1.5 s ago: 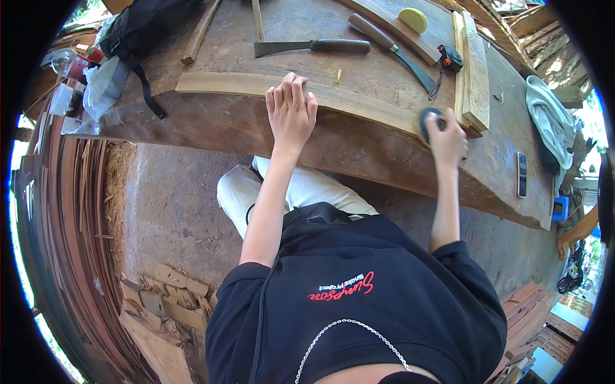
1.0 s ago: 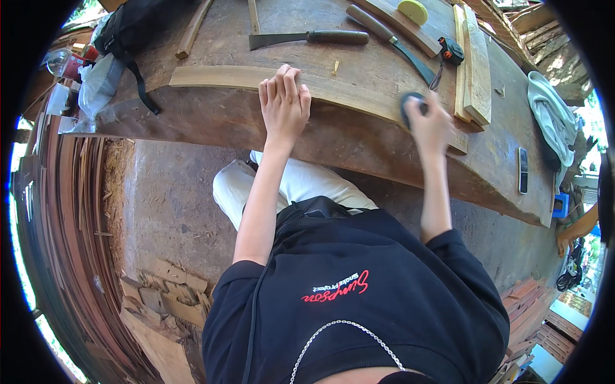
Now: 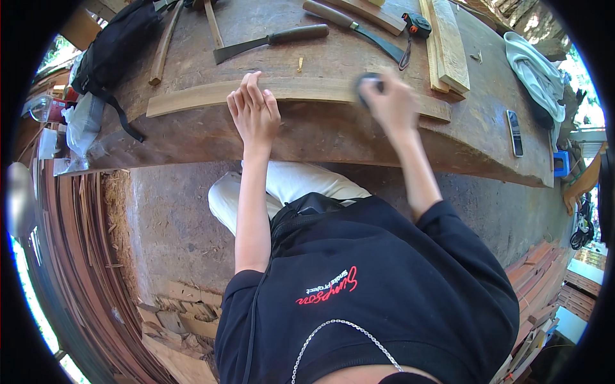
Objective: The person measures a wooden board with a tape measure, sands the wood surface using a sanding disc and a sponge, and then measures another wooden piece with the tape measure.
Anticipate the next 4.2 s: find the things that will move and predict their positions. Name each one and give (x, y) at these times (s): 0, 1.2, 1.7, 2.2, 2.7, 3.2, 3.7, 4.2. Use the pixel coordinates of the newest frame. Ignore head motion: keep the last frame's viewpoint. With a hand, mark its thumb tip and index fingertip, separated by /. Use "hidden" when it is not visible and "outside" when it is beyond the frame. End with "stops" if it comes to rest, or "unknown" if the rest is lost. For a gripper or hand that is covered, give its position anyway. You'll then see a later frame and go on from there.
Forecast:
dark round sanding disc: (371, 90) (359, 77) (358, 75) (357, 75) (428, 100) (380, 88) (349, 81) (348, 83)
left hand: (265, 92)/(258, 74) (469, 233)/(465, 232) (473, 243)/(484, 211) outside/(475, 378) (290, 76)/(288, 62) (247, 89)/(238, 70) stops
right hand: (370, 83)/(378, 81) (357, 65)/(370, 60) (352, 64)/(363, 59) (351, 65)/(365, 61) (423, 87)/(433, 89) (371, 80)/(383, 81) (341, 71)/(355, 72) (344, 73)/(357, 72)

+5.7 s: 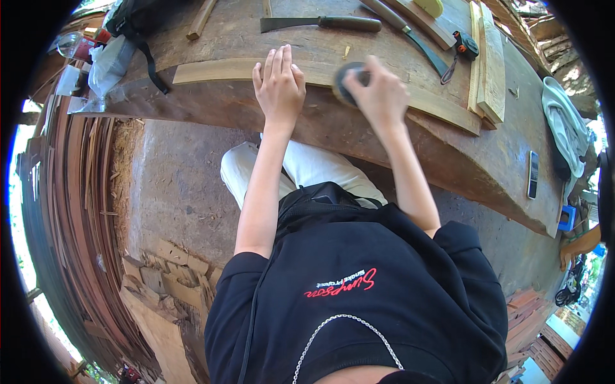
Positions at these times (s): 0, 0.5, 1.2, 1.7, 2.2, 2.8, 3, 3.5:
dark round sanding disc: (354, 84) (364, 89) (427, 104) (362, 85) (335, 79) (333, 77) (422, 97) (376, 85)
right hand: (356, 71)/(371, 72) (369, 78)/(383, 79) (426, 94)/(436, 98) (367, 74)/(379, 75) (339, 68)/(353, 66) (338, 67)/(353, 68) (418, 85)/(430, 92) (379, 74)/(393, 76)

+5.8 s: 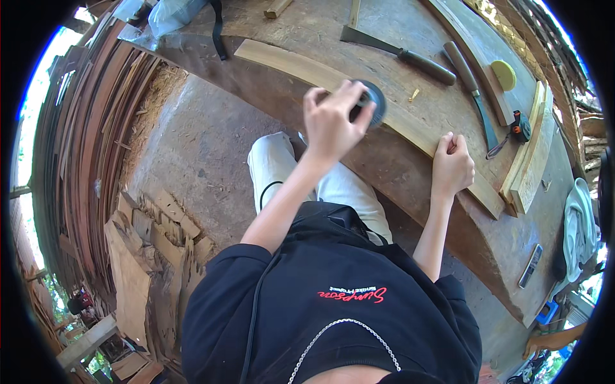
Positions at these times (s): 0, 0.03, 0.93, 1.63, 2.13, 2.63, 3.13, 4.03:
dark round sanding disc: (365, 104) (369, 105) (262, 49) (338, 81) (296, 56) (282, 48) (276, 39) (355, 102)
left hand: (370, 103)/(363, 90) (366, 98)/(359, 86) (269, 46)/(262, 41) (335, 77)/(329, 66) (298, 56)/(292, 49) (285, 47)/(277, 41) (289, 37)/(278, 31) (356, 96)/(350, 83)

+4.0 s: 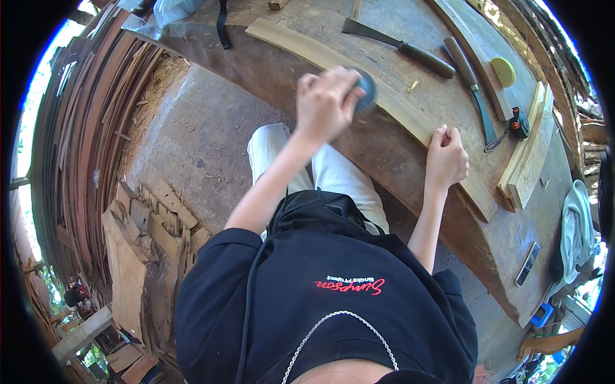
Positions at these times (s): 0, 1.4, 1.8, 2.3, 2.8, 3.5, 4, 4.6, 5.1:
dark round sanding disc: (356, 91) (312, 47) (292, 35) (316, 37) (350, 62) (306, 39) (309, 40) (275, 29) (315, 41)
left hand: (356, 86)/(351, 74) (317, 44)/(308, 40) (305, 33)/(297, 29) (327, 35)/(316, 29) (360, 60)/(348, 51) (320, 37)/(307, 33) (319, 38)/(307, 31) (287, 26)/(278, 24) (325, 43)/(317, 35)

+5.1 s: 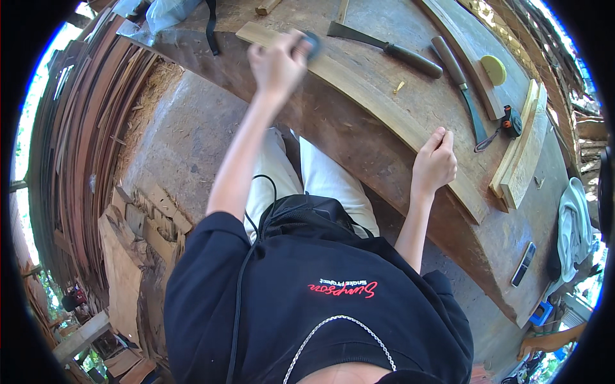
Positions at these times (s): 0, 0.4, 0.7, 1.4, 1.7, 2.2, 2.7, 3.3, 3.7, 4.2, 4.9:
dark round sanding disc: (304, 46) (369, 100) (272, 32) (333, 61) (293, 38) (304, 36) (354, 80) (387, 107) (397, 118) (398, 119) (474, 185)
left hand: (313, 48)/(306, 40) (371, 95)/(363, 80) (275, 27)/(269, 23) (339, 60)/(330, 49) (306, 37)/(298, 32) (316, 34)/(305, 27) (359, 80)/(350, 66) (392, 105)/(389, 86) (345, 83)/(346, 64) (343, 83)/(345, 64) (337, 83)/(340, 63)
right hand: (442, 130)/(437, 142) (441, 132)/(436, 144) (437, 130)/(432, 141) (443, 127)/(437, 139) (441, 126)/(437, 137) (442, 127)/(437, 137) (443, 126)/(439, 137) (433, 117)/(433, 121) (396, 115)/(407, 103) (403, 117)/(409, 109) (469, 173)/(474, 168)

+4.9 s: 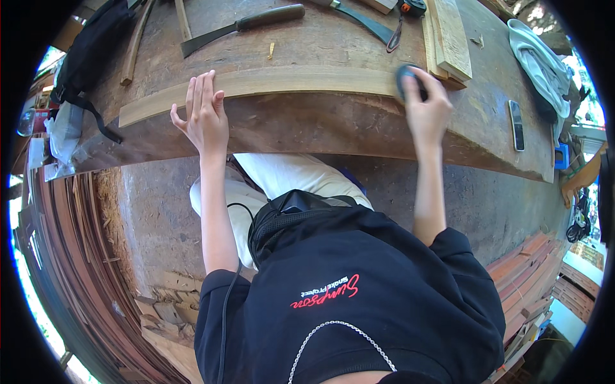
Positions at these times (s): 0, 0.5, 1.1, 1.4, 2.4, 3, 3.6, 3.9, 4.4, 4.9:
dark round sanding disc: (411, 84) (397, 81) (430, 99) (354, 82) (480, 122) stops
round yellow sponge: outside outside outside outside outside outside (327, 76) (312, 75) (220, 78) (145, 94)
left hand: (220, 91)/(212, 72) (218, 90)/(211, 71) (219, 88)/(212, 69) (225, 88)/(217, 69) outside outside (356, 96)/(346, 66) (332, 90)/(326, 65) (235, 84)/(227, 67) (152, 95)/(147, 84)
right hand: (398, 77)/(401, 69) (391, 77)/(395, 68) (423, 89)/(427, 82) (350, 78)/(352, 68) (458, 97)/(457, 88) (450, 92)/(446, 87) (444, 83)/(442, 79) (435, 76)/(439, 76) stops

